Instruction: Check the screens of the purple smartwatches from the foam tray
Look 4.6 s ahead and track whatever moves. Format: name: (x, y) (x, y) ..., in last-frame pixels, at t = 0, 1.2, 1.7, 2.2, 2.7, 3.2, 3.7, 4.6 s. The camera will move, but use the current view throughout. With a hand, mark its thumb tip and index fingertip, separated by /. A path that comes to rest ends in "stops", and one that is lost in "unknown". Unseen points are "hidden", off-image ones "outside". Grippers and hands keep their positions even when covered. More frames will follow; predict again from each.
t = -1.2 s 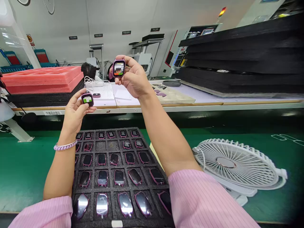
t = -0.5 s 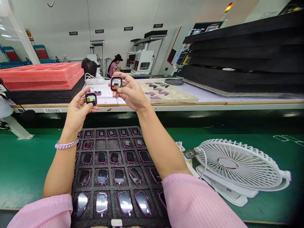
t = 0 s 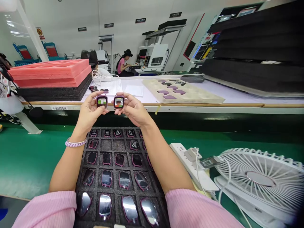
purple smartwatch: (102, 101) (105, 103) (106, 103) (106, 104) (107, 104) (108, 106) (108, 108) (109, 109)
purple smartwatch: (119, 102) (119, 104) (127, 101) (140, 96) (121, 104) (122, 105) (121, 107) (122, 109)

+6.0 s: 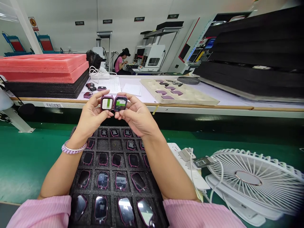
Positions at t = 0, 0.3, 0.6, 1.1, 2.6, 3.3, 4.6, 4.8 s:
purple smartwatch: (121, 104) (119, 106) (119, 106) (121, 107) (120, 107) (118, 106) (119, 107) (119, 110)
left hand: (114, 113)/(109, 92) (114, 104)/(107, 95) (116, 109)/(109, 94) (113, 110)/(110, 93) (113, 106)/(107, 96) (112, 111)/(107, 94) (111, 109)/(107, 96) (112, 103)/(106, 101)
right hand: (119, 114)/(117, 95) (117, 111)/(115, 97) (116, 106)/(115, 97) (119, 101)/(117, 99) (120, 101)/(115, 99) (116, 111)/(114, 99) (112, 112)/(115, 101) (114, 103)/(115, 104)

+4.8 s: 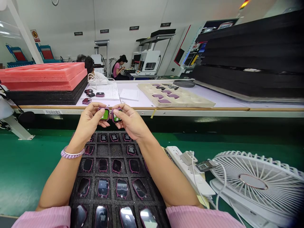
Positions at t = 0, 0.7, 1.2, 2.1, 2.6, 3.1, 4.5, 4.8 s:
purple smartwatch: (104, 114) (104, 111) (102, 109) (102, 110) (104, 112) (103, 112) (104, 151) (104, 151)
purple smartwatch: (117, 116) (115, 112) (115, 110) (116, 110) (119, 113) (119, 114) (117, 148) (117, 149)
left hand: (109, 109)/(104, 107) (110, 116)/(105, 101) (105, 109)/(102, 100) (98, 109)/(102, 100) (102, 109)/(104, 103) (100, 109)/(104, 103) (91, 145)/(90, 140) (80, 151)/(74, 149)
right hand: (111, 110)/(113, 110) (113, 118)/(113, 105) (114, 117)/(111, 103) (117, 117)/(112, 103) (115, 113)/(115, 106) (115, 109)/(115, 107) (113, 150)/(110, 141) (91, 151)/(93, 149)

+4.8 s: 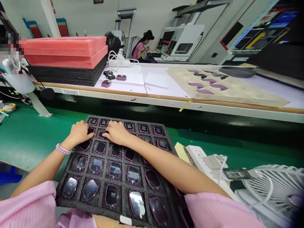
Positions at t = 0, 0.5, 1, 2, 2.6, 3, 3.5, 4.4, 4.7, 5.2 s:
purple smartwatch: (90, 131) (111, 112) (121, 122) (119, 124) (120, 125) (120, 126) (120, 127) (120, 126) (120, 126) (122, 124)
purple smartwatch: (102, 134) (117, 121) (149, 115) (153, 112) (154, 113) (157, 113) (159, 114) (162, 112) (165, 111) (150, 117)
left hand: (93, 133)/(87, 130) (114, 117)/(113, 111) (125, 125)/(124, 118) (123, 128)/(123, 120) (123, 128)/(124, 120) (124, 129)/(124, 121) (122, 130)/(124, 122) (124, 130)/(126, 122) (124, 130)/(126, 122) (127, 125)/(123, 118)
right hand: (104, 135)/(106, 133) (112, 125)/(115, 123) (136, 125)/(131, 118) (137, 132)/(130, 122) (136, 133)/(129, 124) (136, 134)/(129, 124) (136, 134)/(129, 125) (138, 134)/(130, 125) (138, 134)/(130, 125) (136, 127)/(129, 120)

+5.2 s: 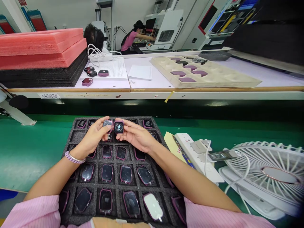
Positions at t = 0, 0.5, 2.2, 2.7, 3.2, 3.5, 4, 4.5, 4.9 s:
left hand: (113, 126)/(110, 118) (112, 124)/(111, 117) (108, 130)/(108, 120) (113, 136)/(113, 124) (111, 134)/(110, 122) (109, 132)/(110, 121) (110, 131)/(110, 121) (111, 131)/(109, 121) (113, 129)/(108, 119)

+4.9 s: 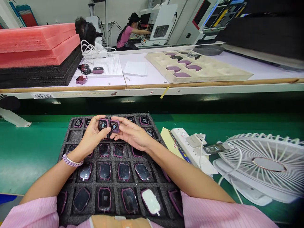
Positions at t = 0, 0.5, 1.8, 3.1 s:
purple smartwatch: (103, 125) (106, 125) (107, 127) (109, 128)
purple smartwatch: (114, 126) (119, 125) stops

